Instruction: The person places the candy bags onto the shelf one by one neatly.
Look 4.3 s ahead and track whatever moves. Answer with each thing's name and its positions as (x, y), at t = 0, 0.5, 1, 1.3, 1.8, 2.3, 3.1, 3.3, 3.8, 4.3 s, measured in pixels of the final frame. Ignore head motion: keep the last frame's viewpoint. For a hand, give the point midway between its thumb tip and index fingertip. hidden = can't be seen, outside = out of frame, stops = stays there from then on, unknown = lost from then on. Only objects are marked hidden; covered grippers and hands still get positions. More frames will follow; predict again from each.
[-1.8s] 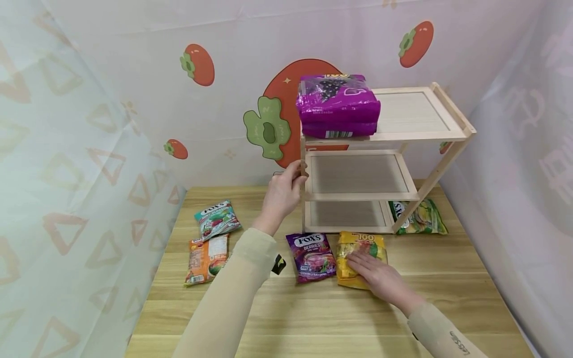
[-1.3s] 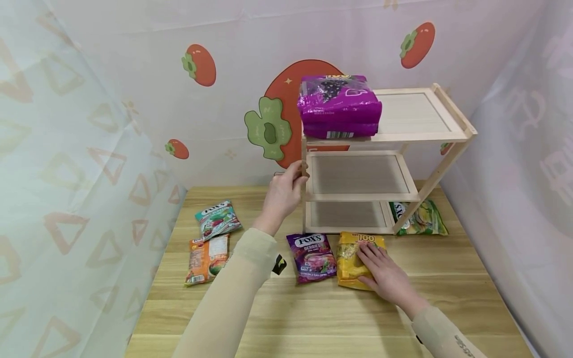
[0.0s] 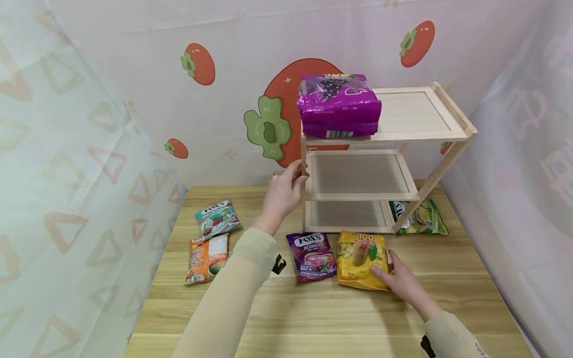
yellow mango candy bag: (363, 261) (363, 260) (364, 261) (365, 261) (365, 264) (365, 269) (365, 267) (366, 264) (369, 253) (378, 240)
right hand: (378, 260) (377, 270) (377, 271) (377, 270) (378, 268) (380, 265) (380, 259) (384, 259) (392, 246) (405, 234)

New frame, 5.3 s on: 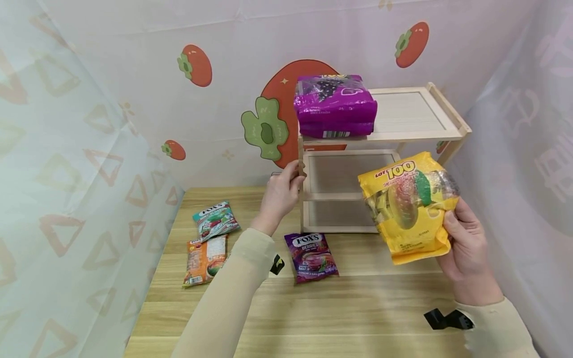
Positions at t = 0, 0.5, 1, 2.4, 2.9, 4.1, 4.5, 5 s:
yellow mango candy bag: (408, 206) (425, 189) (439, 168) (425, 129) (425, 124) stops
right hand: (445, 200) (465, 186) (484, 162) (474, 122) (473, 122) (441, 133) (434, 139) (423, 143)

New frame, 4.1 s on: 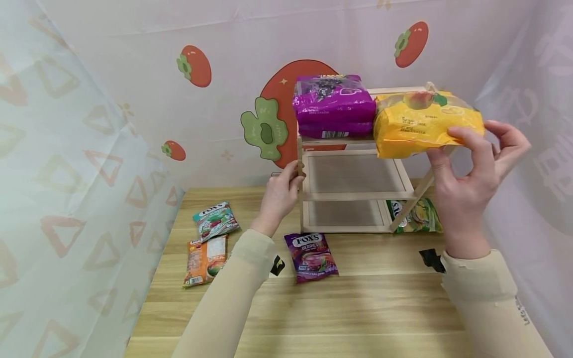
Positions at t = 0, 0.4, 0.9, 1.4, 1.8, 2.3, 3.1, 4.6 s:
yellow mango candy bag: (426, 122) (423, 122) (422, 123) (420, 121) (421, 122) (421, 121) (420, 122) (415, 114)
right hand: (439, 132) (433, 139) (422, 143) (416, 146) (431, 144) (451, 148) (444, 145) (440, 147)

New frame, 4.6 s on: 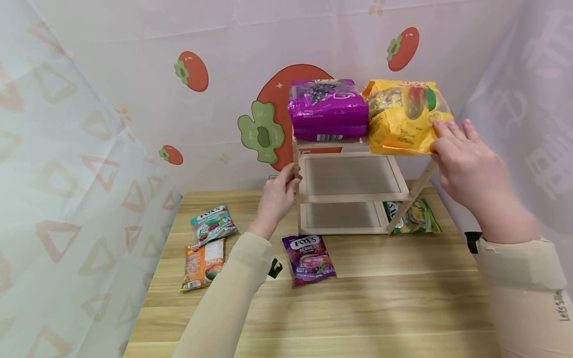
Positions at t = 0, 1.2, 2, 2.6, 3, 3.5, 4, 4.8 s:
right hand: (432, 148) (419, 139) (413, 135) (415, 136) (425, 144) (447, 143) (444, 148) (432, 159)

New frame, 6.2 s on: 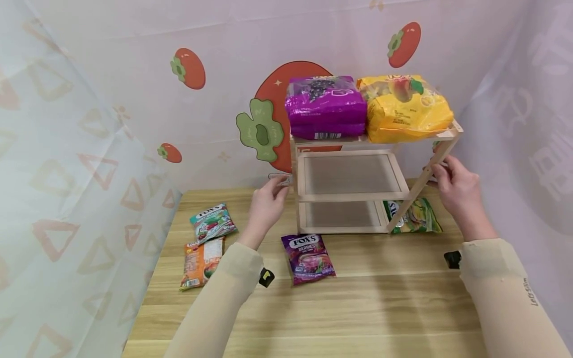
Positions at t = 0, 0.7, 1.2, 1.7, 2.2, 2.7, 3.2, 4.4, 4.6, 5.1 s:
small purple Fox's berries candy bag: (308, 259) (308, 259) (308, 259) (308, 259) (308, 258) (308, 258) (307, 257) (307, 256) (309, 255) (318, 251)
left hand: (284, 183) (282, 233) (286, 259) (293, 282) (295, 284) (294, 280) (293, 276) (287, 264) (289, 264) (296, 263)

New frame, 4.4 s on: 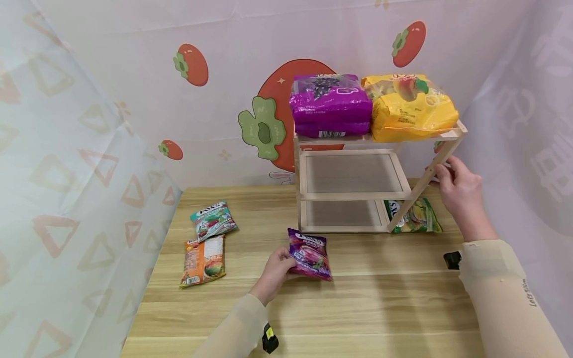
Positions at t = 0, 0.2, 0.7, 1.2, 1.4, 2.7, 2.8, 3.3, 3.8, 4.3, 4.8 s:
small purple Fox's berries candy bag: (309, 255) (312, 254) (321, 250) (330, 239) (331, 236) (328, 219) (328, 219) (328, 216) (328, 214) (328, 211) (326, 208)
left hand: (288, 263) (290, 263) (297, 262) (304, 253) (305, 251) (305, 234) (304, 233) (303, 231) (304, 228) (303, 225) (302, 222)

